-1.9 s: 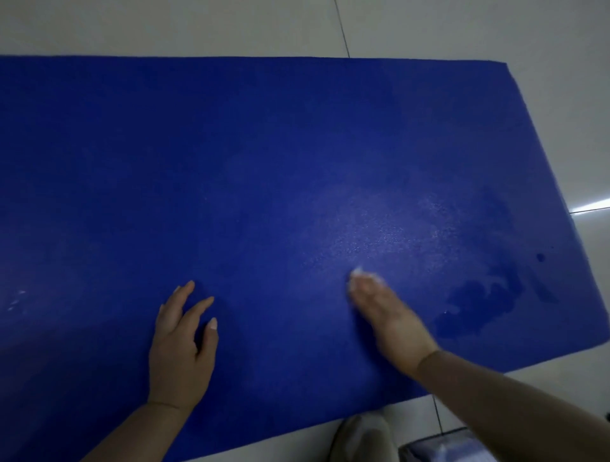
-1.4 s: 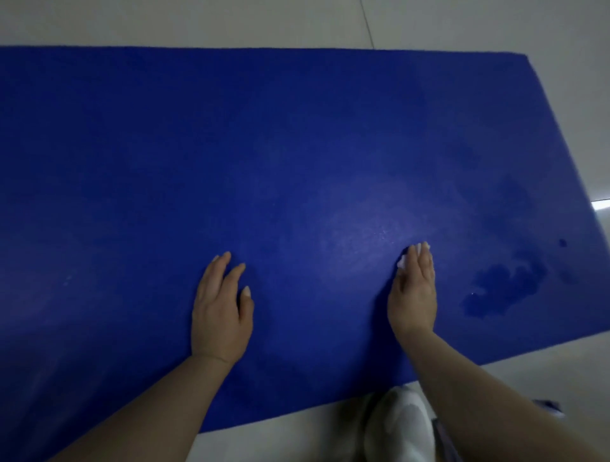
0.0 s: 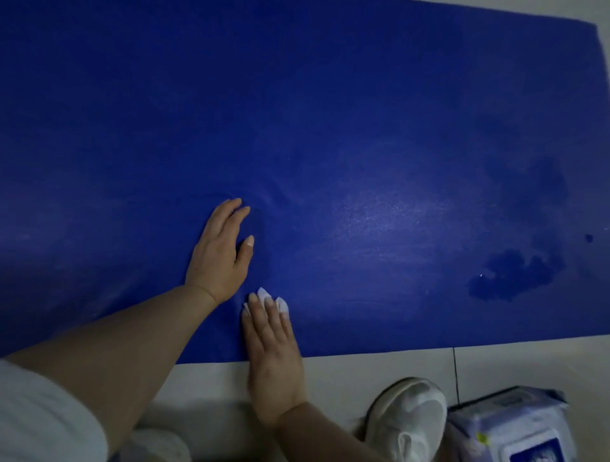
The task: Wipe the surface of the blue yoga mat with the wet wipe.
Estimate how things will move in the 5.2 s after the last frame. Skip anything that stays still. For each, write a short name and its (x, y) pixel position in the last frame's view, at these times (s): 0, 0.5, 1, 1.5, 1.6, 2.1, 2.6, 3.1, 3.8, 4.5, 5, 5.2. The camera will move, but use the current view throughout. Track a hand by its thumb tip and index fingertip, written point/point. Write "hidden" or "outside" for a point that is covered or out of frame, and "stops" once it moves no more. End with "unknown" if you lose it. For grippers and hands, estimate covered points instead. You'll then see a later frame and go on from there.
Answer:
white wet wipe: (266, 304) (411, 299) (429, 304) (416, 288) (436, 266) (526, 130) (433, 10) (552, 17) (500, 13) (446, 39) (454, 54) (542, 52)
left hand: (247, 234)/(243, 206) (249, 236)/(245, 208) (249, 239)/(244, 209) (262, 212)/(262, 185) (291, 193)/(296, 166) (411, 60)/(403, 25) (409, 54)/(400, 30) (405, 61)/(392, 45) (411, 55)/(397, 38) (414, 52)/(399, 34) stops
right hand: (262, 339)/(251, 304) (396, 338)/(397, 290) (441, 342)/(411, 305) (432, 312)/(408, 279) (448, 263)/(427, 248) (549, 120)/(521, 122) (425, 26)/(422, 2) (538, 40)/(534, 37) (495, 42)/(492, 16) (451, 66)/(434, 38) (460, 90)/(445, 61) (539, 87)/(532, 58)

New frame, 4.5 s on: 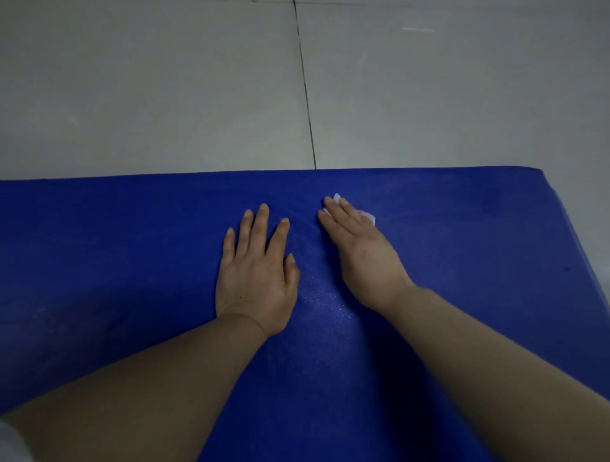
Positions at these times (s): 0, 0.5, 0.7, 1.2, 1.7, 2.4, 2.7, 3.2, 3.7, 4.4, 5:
white wet wipe: (347, 211) (360, 230) (479, 217) (490, 255) (489, 250) (490, 253) (385, 279) (397, 325) (394, 366) (561, 371) (452, 454)
left hand: (290, 252)/(281, 215) (291, 252)/(282, 211) (291, 252)/(280, 213) (289, 248)/(279, 212) (296, 260)/(290, 238) (341, 304)/(319, 264) (336, 299)/(315, 259) (340, 303)/(317, 263) (338, 301)/(317, 260) (334, 301)/(319, 265) (368, 409)/(364, 369)
right hand: (359, 244)/(332, 210) (375, 277)/(351, 238) (486, 261)/(468, 222) (482, 291)/(467, 250) (470, 286)/(475, 247) (469, 284)/(475, 247) (397, 319)/(378, 283) (411, 379)/(385, 328) (414, 416)/(388, 371) (550, 418)/(549, 362) outside/(441, 453)

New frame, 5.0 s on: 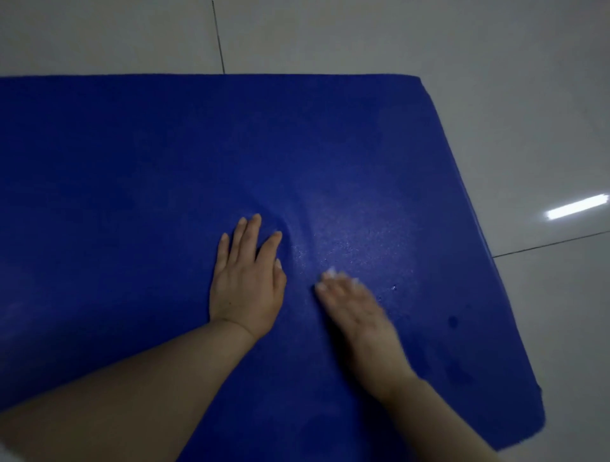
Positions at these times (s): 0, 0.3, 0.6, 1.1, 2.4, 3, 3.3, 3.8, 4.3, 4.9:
white wet wipe: (334, 278) (392, 264) (432, 275) (451, 303) outside (327, 458) (395, 398) (466, 399) (450, 380) (422, 256)
left hand: (271, 258)/(270, 233) (271, 257)/(269, 232) (272, 255)/(270, 228) (272, 254)/(269, 224) (277, 374)/(284, 336) (277, 370)/(285, 334) (276, 371)/(283, 335) (276, 372)/(284, 336) (274, 373)/(283, 336) (295, 273)/(304, 253)
right hand: (353, 316)/(325, 278) (392, 312)/(376, 269) (427, 317)/(420, 274) (441, 341)/(439, 298) outside outside/(313, 461) (378, 444)/(367, 404) (454, 447)/(449, 391) (440, 432)/(436, 378) (417, 287)/(408, 251)

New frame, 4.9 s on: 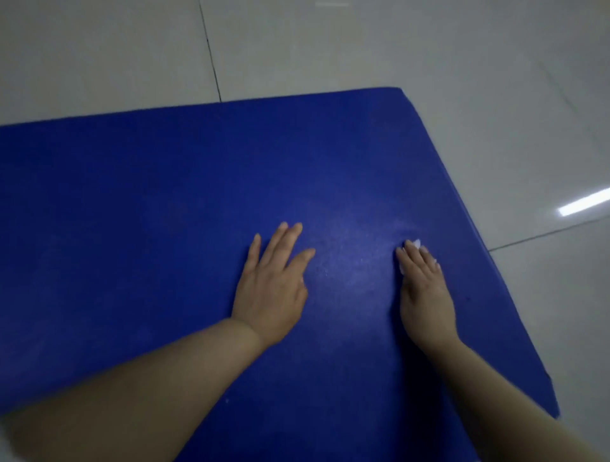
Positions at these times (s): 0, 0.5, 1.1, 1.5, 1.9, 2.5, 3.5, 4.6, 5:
white wet wipe: (417, 251) (417, 247) (359, 90) (350, 92) (347, 100) (405, 111) hidden (434, 150) (439, 163)
left hand: (294, 274)/(303, 256) (322, 154)/(312, 126) (321, 149)/(313, 132) (318, 155)/(310, 138) (319, 152)/(310, 135) (322, 148)/(313, 131) (320, 147)/(314, 122) stops
right hand: (415, 282)/(403, 248) (406, 282)/(400, 245) (370, 115)/(351, 86) (360, 123)/(343, 91) (357, 131)/(337, 100) (410, 139)/(399, 115) (436, 161)/(427, 144) (427, 180)/(428, 147) (456, 198)/(449, 169)

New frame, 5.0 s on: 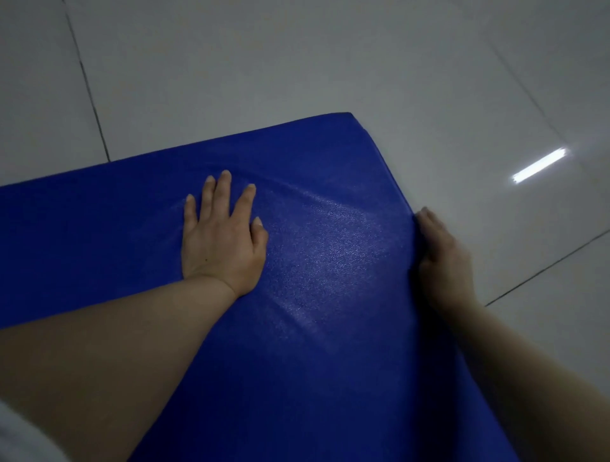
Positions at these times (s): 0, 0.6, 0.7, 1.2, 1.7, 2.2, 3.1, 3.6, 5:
white wet wipe: (409, 215) (421, 241) (424, 241) (424, 245) (360, 294) (409, 302) (459, 342) (477, 331) (506, 435)
left hand: (255, 214)/(244, 178) (255, 215)/(243, 181) (254, 215)/(245, 180) (270, 276)/(260, 243) (284, 300)/(272, 258) (287, 299)/(275, 254) (286, 296)/(274, 255) (287, 295)/(275, 252) (308, 453)/(306, 399)
right hand: (433, 254)/(420, 214) (411, 277)/(405, 236) (409, 275)/(402, 236) (410, 267)/(404, 234) (372, 333)/(342, 299) (403, 333)/(386, 301) (456, 381)/(439, 337) (481, 383)/(473, 329) outside/(469, 412)

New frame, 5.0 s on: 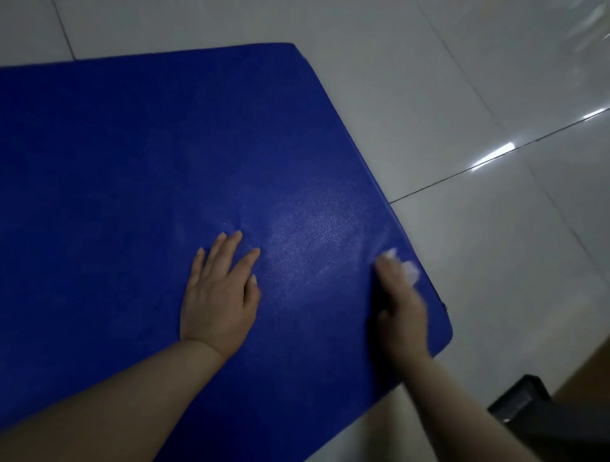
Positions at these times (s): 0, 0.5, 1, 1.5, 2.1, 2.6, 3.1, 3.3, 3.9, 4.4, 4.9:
white wet wipe: (400, 266) (378, 282) (355, 329) (353, 334) (426, 296) (425, 312) (423, 329) (423, 336) (416, 360) (346, 389) outside
left hand: (250, 274)/(251, 251) (253, 290)/(255, 266) (264, 329)/(271, 301) (265, 328)/(271, 301) (265, 330)/(270, 302) (291, 343)/(297, 314) (291, 344)/(295, 314) (292, 343)/(296, 313) (271, 354)/(284, 322) (242, 385)/(271, 333) outside
right hand: (383, 292)/(376, 255) (361, 315)/(351, 277) (340, 372)/(328, 333) (341, 375)/(322, 334) (421, 334)/(416, 289) (439, 344)/(443, 299) (443, 340)/(451, 302) (402, 371)/(419, 329) (411, 370)/(432, 347) (354, 378)/(346, 356) outside

